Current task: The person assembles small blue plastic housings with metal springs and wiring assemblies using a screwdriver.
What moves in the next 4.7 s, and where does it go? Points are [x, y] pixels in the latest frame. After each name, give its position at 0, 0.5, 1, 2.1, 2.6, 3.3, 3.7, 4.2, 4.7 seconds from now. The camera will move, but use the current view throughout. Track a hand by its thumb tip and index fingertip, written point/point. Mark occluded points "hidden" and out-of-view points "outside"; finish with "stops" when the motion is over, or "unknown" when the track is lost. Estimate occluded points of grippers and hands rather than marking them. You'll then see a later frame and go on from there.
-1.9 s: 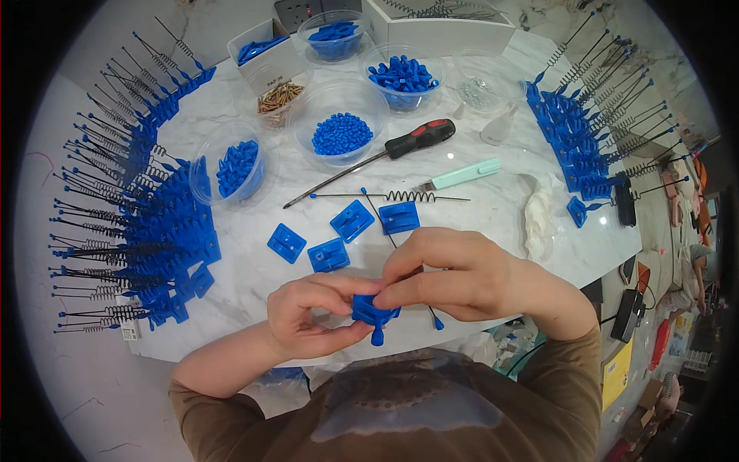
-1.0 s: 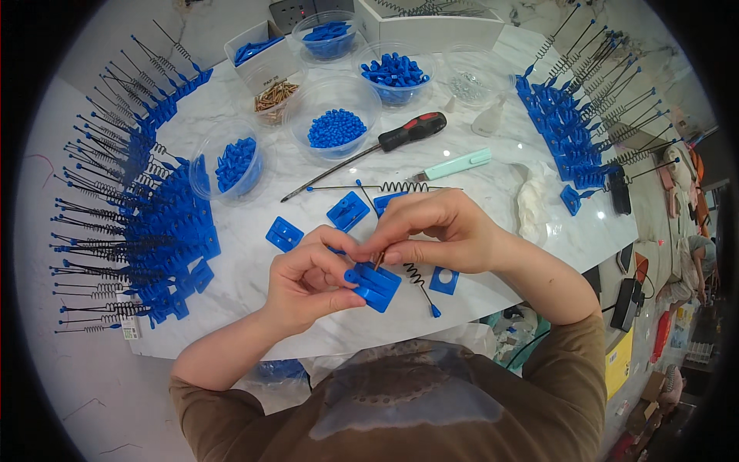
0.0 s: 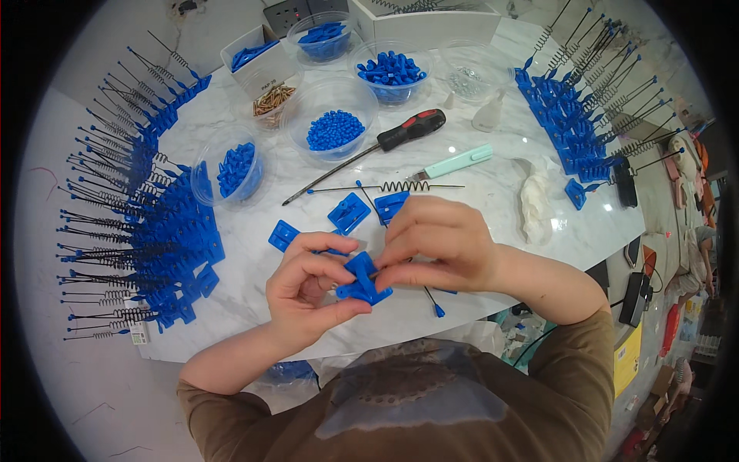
blue plastic housing with swivel stem: [364, 281] [354, 263] [356, 276] [355, 277] [358, 272] [369, 277] [391, 216] [418, 163] [385, 233]
tiny silver nut: hidden hidden hidden hidden hidden [415, 309] [415, 309] [415, 311] [332, 273]
left hand: [363, 307]/[351, 277] [356, 281]/[344, 264] [353, 289]/[336, 275] [353, 296]/[337, 279] [353, 290]/[343, 275] [354, 290]/[327, 252] [346, 293]/[327, 249] [396, 340]/[410, 319] [324, 279]/[325, 276]
right hand: [386, 280]/[389, 261] [385, 286]/[381, 264] [392, 277]/[390, 255] [392, 291]/[382, 275] [398, 290]/[387, 274] [384, 301]/[368, 277] [398, 236]/[396, 203] [418, 184]/[429, 147] [405, 247]/[406, 214]

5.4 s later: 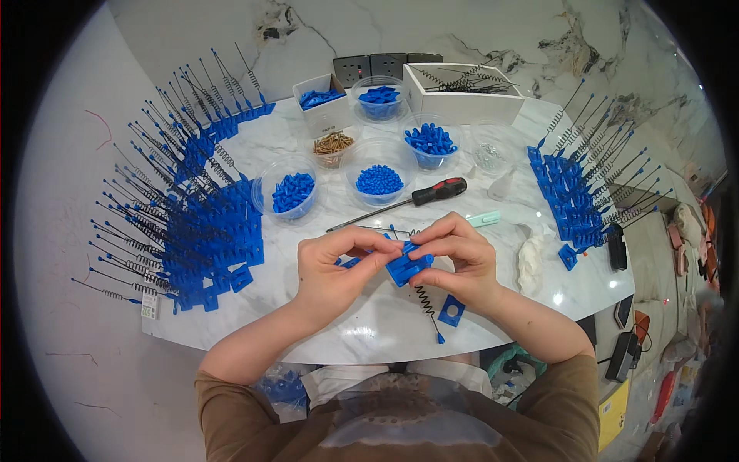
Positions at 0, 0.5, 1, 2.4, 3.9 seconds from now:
blue plastic housing with swivel stem: [408, 266] [405, 274] [399, 270] [367, 245] [294, 189]
left hand: [389, 255]/[390, 248] [386, 262]/[390, 253] [397, 291]/[396, 255] [362, 261]/[335, 248] [291, 200]/[279, 201]
right hand: [412, 285]/[413, 256] [409, 292]/[410, 264] [407, 286]/[408, 264] [450, 214]/[445, 193] [463, 219]/[463, 197]

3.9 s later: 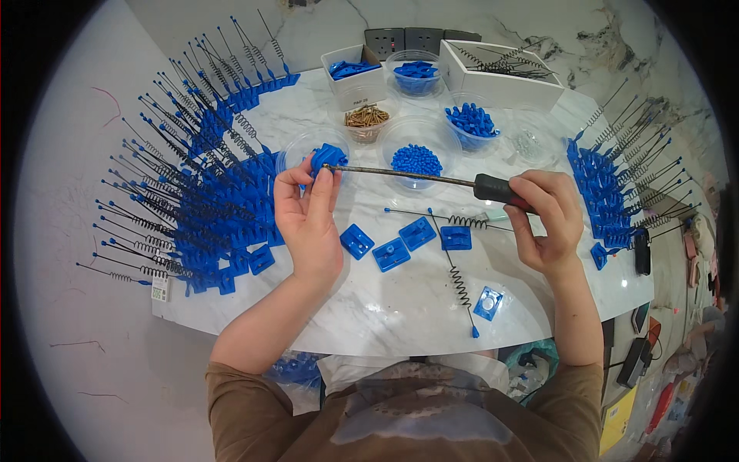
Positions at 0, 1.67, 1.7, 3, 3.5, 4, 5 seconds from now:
blue plastic housing with swivel stem: [328, 161] [304, 150] [300, 149] [303, 151] [295, 150] [312, 156] [302, 153]
screwdriver with black and red handle: [439, 179] [431, 182] [428, 182] [422, 187] [426, 182] [433, 178] [429, 176]
small brass screw: [327, 167] [317, 157] [313, 156] [313, 158] [306, 155] [323, 160] [313, 160]
left hand: [324, 173]/[310, 174] [319, 169]/[309, 182] [315, 168]/[306, 182] [312, 171]/[314, 187] [306, 167]/[307, 183] [323, 174]/[323, 193] [314, 169]/[315, 189]
right hand: [512, 207]/[518, 184] [497, 208]/[504, 176] [492, 216]/[499, 183] [494, 198]/[496, 199] [483, 221]/[502, 193] [509, 190]/[511, 180] [509, 196]/[504, 184]

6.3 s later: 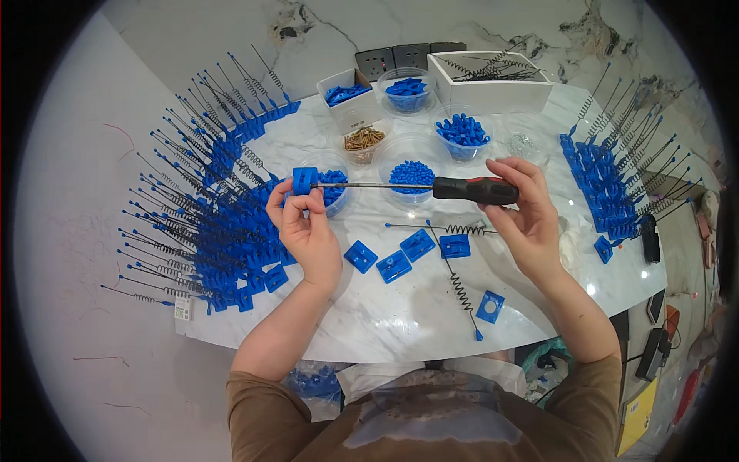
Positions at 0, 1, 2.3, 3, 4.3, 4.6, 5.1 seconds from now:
blue plastic housing with swivel stem: [305, 181] [306, 180] [303, 177] [303, 179] [322, 188] [333, 191] [357, 206]
screwdriver with black and red handle: [418, 187] [418, 193] [415, 184] [416, 180] [437, 183] [451, 182] [473, 181]
small brass screw: [315, 186] [317, 185] [314, 183] [314, 185] [335, 192] [344, 191] [368, 203]
left hand: [319, 193]/[322, 208] [320, 192]/[302, 194] [318, 191]/[301, 190] [318, 191]/[298, 192] [339, 200]/[308, 188] [350, 199]/[327, 174] [375, 218]/[359, 179]
right hand: [492, 204]/[494, 165] [499, 187]/[497, 186] [501, 187]/[494, 177] [510, 185]/[503, 167] [529, 164]/[504, 171] [532, 172]/[522, 164] [549, 157]/[539, 158]

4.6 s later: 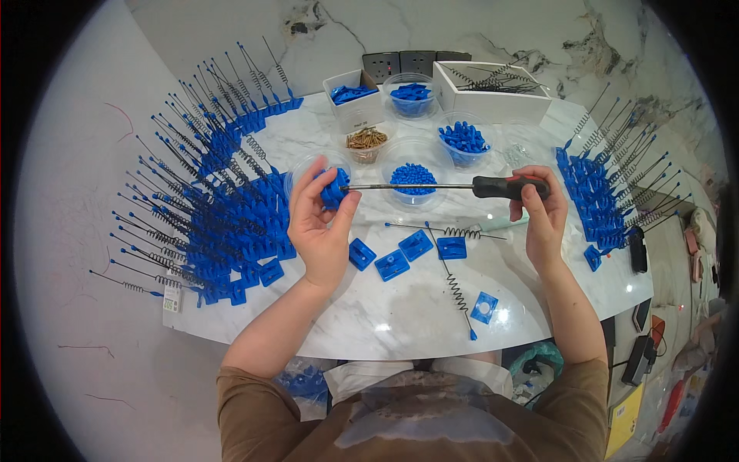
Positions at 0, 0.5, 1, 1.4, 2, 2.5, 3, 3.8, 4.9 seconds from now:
blue plastic housing with swivel stem: [335, 188] [359, 203] [370, 227] [356, 219] [338, 216] [337, 207] [355, 199] [365, 218] [371, 223]
screwdriver with black and red handle: [449, 186] [470, 186] [479, 193] [469, 199] [452, 210] [453, 206] [475, 172] [472, 173] [478, 166]
small brass screw: [345, 188] [369, 201] [383, 217] [363, 219] hidden hidden hidden hidden hidden
left hand: [351, 197]/[330, 171] [375, 217]/[362, 177] [389, 245]/[377, 205] [353, 204]/[357, 191] [326, 193]/[324, 210] [331, 190]/[327, 198] [353, 200]/[345, 187] [371, 218]/[366, 210] [383, 231]/[376, 219]
right hand: [527, 179]/[518, 172] [543, 166]/[533, 168] [553, 163]/[544, 160] [545, 177]/[545, 169] [514, 193]/[514, 198] [512, 192]/[510, 196] [551, 172]/[538, 178] stops

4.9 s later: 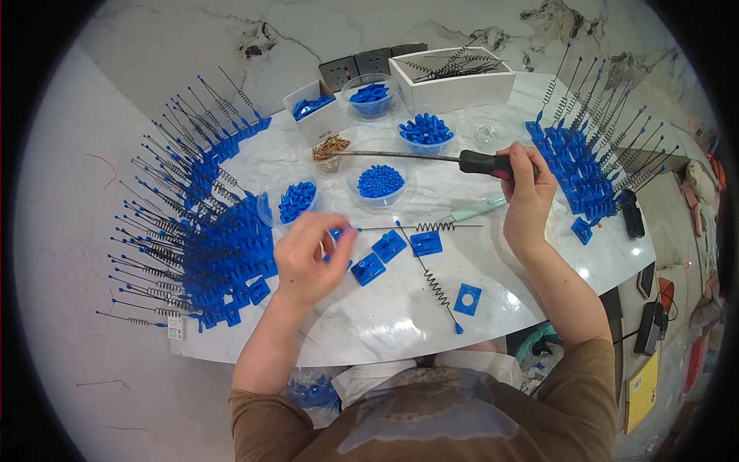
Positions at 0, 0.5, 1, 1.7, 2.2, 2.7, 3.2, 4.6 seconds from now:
blue plastic housing with swivel stem: [367, 269] [368, 270] [325, 232] [302, 212] [307, 216] [295, 224] [300, 228] [280, 226]
screwdriver with black and red handle: [438, 157] [436, 151] [424, 152] [426, 177] [424, 193] [415, 203] [411, 197] [394, 202]
left hand: [352, 238]/[342, 228] [375, 285]/[365, 261] [310, 240]/[308, 227] [284, 200]/[304, 184] [288, 199]/[314, 198] [272, 211]/[303, 213] [287, 218]/[307, 222] [262, 213]/[285, 217]
right hand: [515, 146]/[502, 155] [519, 143]/[502, 156] [514, 145]/[495, 152] [514, 162]/[504, 162] [505, 176]/[500, 170] [489, 184]/[490, 176] [489, 155]/[476, 178] [464, 212]/[463, 154]

